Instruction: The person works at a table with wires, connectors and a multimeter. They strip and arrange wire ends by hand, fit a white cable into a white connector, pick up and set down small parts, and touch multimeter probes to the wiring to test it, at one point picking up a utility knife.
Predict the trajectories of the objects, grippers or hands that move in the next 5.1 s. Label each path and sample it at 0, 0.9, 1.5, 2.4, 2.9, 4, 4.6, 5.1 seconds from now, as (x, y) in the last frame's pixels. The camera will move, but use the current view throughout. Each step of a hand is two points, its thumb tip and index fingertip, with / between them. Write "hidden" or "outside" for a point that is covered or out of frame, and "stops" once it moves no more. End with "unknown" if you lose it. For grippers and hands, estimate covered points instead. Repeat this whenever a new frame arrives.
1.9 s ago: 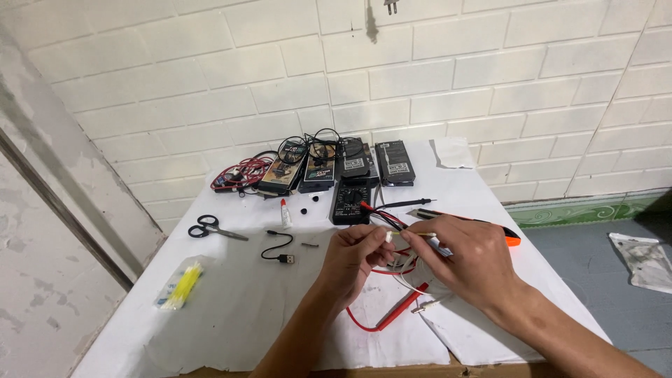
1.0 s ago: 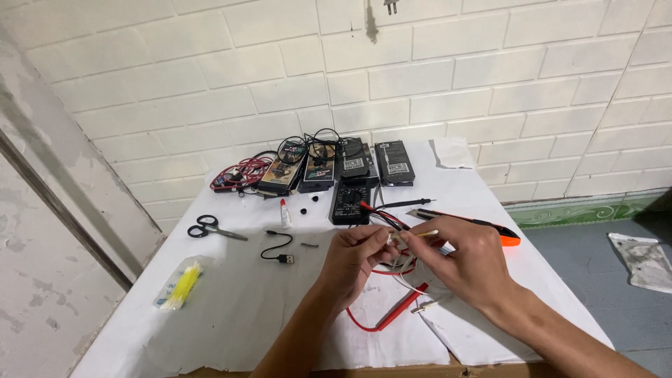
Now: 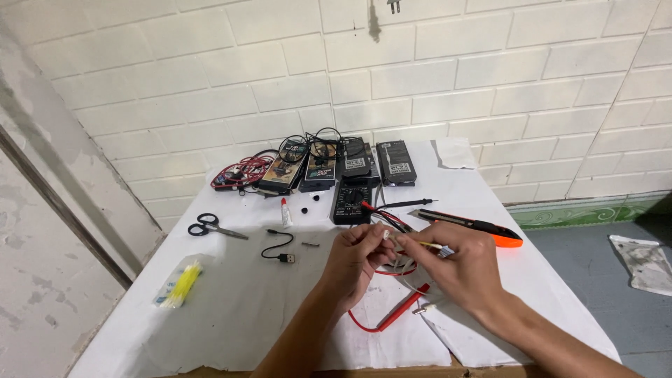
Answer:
thin yellow applicator stick: (426, 244) (415, 237) (413, 235) (407, 244) (404, 241) hidden (424, 234) (453, 236)
small white earbud cap: (386, 235) (394, 229) (404, 234) (399, 240) (397, 237) (399, 225) (413, 230) (413, 226)
left hand: (380, 228)/(389, 235) (385, 220)/(395, 230) (395, 230)/(403, 225) (392, 238)/(398, 228) (388, 230)/(394, 220) (388, 225)/(408, 218) (399, 230)/(423, 230) (396, 228)/(420, 231)
right hand: (404, 245)/(404, 241) (405, 244)/(401, 236) (435, 242)/(419, 237) (428, 245)/(423, 246) (422, 243)/(422, 247) (421, 234)/(419, 228) (437, 227)/(442, 236) (433, 228)/(437, 232)

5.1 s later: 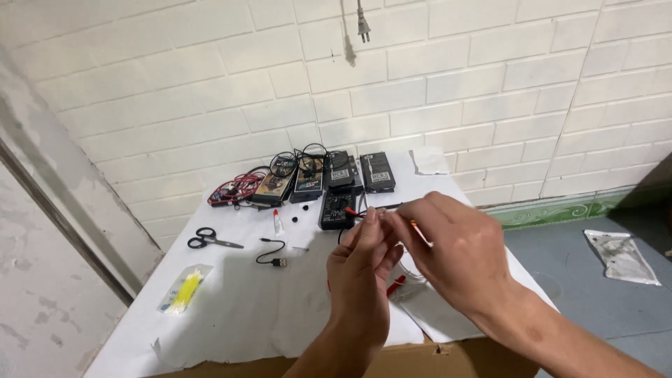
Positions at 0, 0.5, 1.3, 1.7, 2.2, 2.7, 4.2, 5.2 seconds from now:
thin yellow applicator stick: (413, 223) (388, 211) hidden hidden hidden (375, 219) (410, 219) (424, 225)
small white earbud cap: (382, 218) (381, 213) (382, 213) (379, 216) (374, 213) (369, 211) (376, 211) (378, 214)
left hand: (368, 220)/(390, 222) (370, 212)/(389, 214) (370, 210)/(385, 211) (369, 210)/(383, 212) (361, 203)/(369, 203) (356, 206)/(374, 208) (364, 209)/(382, 216) (368, 209)/(382, 209)
right hand: (397, 217)/(400, 220) (404, 215)/(401, 214) (401, 224)/(401, 221) (397, 227)/(397, 227) (388, 223)/(390, 239) (382, 218)/(380, 245) (388, 223)/(385, 224) (392, 218)/(395, 231)

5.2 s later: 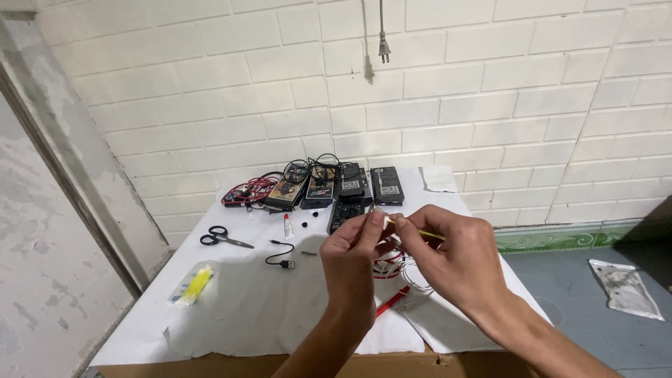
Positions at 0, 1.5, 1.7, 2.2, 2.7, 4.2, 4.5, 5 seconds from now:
thin yellow applicator stick: (428, 234) (397, 229) (382, 225) (411, 233) (429, 228) hidden (458, 268) (458, 268)
small white earbud cap: (385, 222) (374, 218) (374, 218) (376, 218) (395, 231) hidden hidden hidden
white wired earphones: (415, 276) (415, 276) (415, 276) (415, 276) (415, 276) (415, 276) (369, 275) (371, 276)
left hand: (377, 216)/(390, 217) (360, 211)/(384, 219) (359, 209)/(384, 219) (364, 211)/(385, 218) (389, 229)/(394, 227) (341, 228)/(341, 230) (320, 224)/(334, 241) (330, 225)/(334, 235)
right hand: (399, 226)/(401, 239) (391, 231)/(391, 225) (389, 235)/(391, 240) (393, 226)/(385, 240) (405, 226)/(406, 248) (387, 265)/(389, 260) (375, 268)/(376, 260) (372, 241)/(377, 234)

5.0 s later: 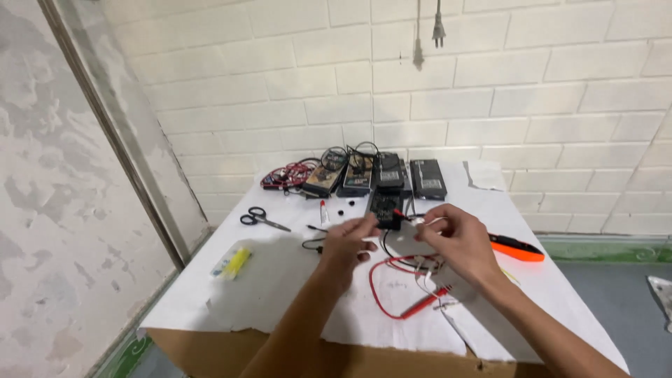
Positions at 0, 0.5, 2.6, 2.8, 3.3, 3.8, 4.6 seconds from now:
white wired earphones: (428, 268) (447, 265) (419, 227) (413, 219) (425, 223) (430, 222) (417, 231)
left hand: (372, 213)/(374, 225) (391, 227)/(391, 221) (358, 291)/(342, 266) (380, 226)/(389, 217) (406, 245)/(410, 252) (408, 254)/(413, 238) (364, 247)/(356, 236)
right hand: (415, 233)/(420, 227) (442, 215)/(436, 201) (418, 239)/(413, 223) (423, 245)/(419, 234) (444, 278)/(439, 258) (463, 259)/(465, 244) (453, 271)/(457, 260)

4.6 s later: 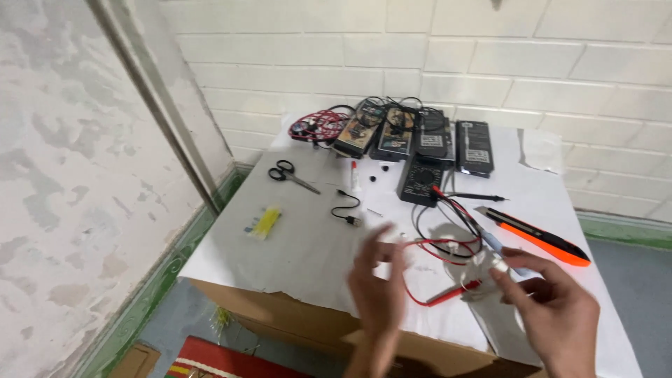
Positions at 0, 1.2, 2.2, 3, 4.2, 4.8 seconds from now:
small white earbud cap: hidden hidden (435, 303) (461, 304) (479, 309) (480, 298)
white wired earphones: (485, 275) (514, 280) (489, 307) (485, 312) (503, 306) (501, 301)
left hand: (405, 247)/(396, 232) (436, 256)/(432, 249) (428, 308)/(431, 290) (464, 316)/(463, 298) (475, 311)/(476, 305) (469, 302)/(481, 292)
right hand: (496, 280)/(502, 267) (524, 275)/(518, 264) (502, 305)/(495, 291) (491, 328)/(489, 305) (490, 332)/(492, 314) (491, 321)/(494, 303)

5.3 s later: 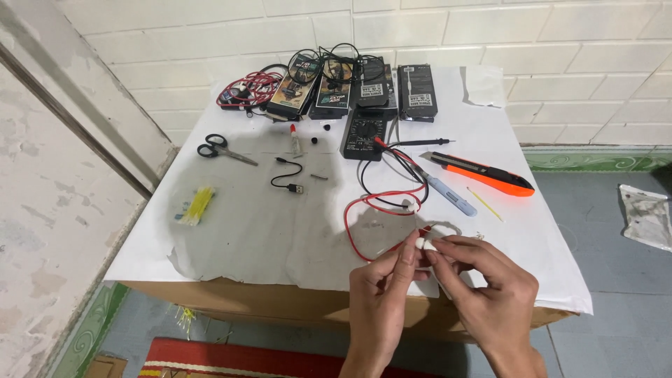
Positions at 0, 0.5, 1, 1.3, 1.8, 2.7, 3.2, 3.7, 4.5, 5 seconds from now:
small white earbud cap: (420, 244) (415, 241) (413, 241) (415, 241) (421, 243) (441, 268) (432, 268) hidden hidden hidden
white wired earphones: (437, 239) (435, 238) (434, 238) (437, 237) (438, 237) (450, 269) (431, 255) (395, 198) (380, 124) (383, 90)
left hand: (412, 249)/(425, 237) (408, 246)/(422, 238) (406, 246)/(424, 239) (409, 246)/(423, 237) (416, 251)/(423, 237) (452, 281)/(439, 253) (439, 277)/(421, 255) (358, 103)/(351, 127) (382, 144)/(379, 107) (371, 93)/(366, 90)
right hand: (432, 262)/(437, 246) (427, 259)/(433, 245) (423, 261)/(429, 247) (427, 264)/(431, 247) (432, 262)/(430, 244) (459, 273)/(454, 254) (451, 276)/(444, 253) (397, 132)/(394, 127) (392, 15)/(384, 8) outside

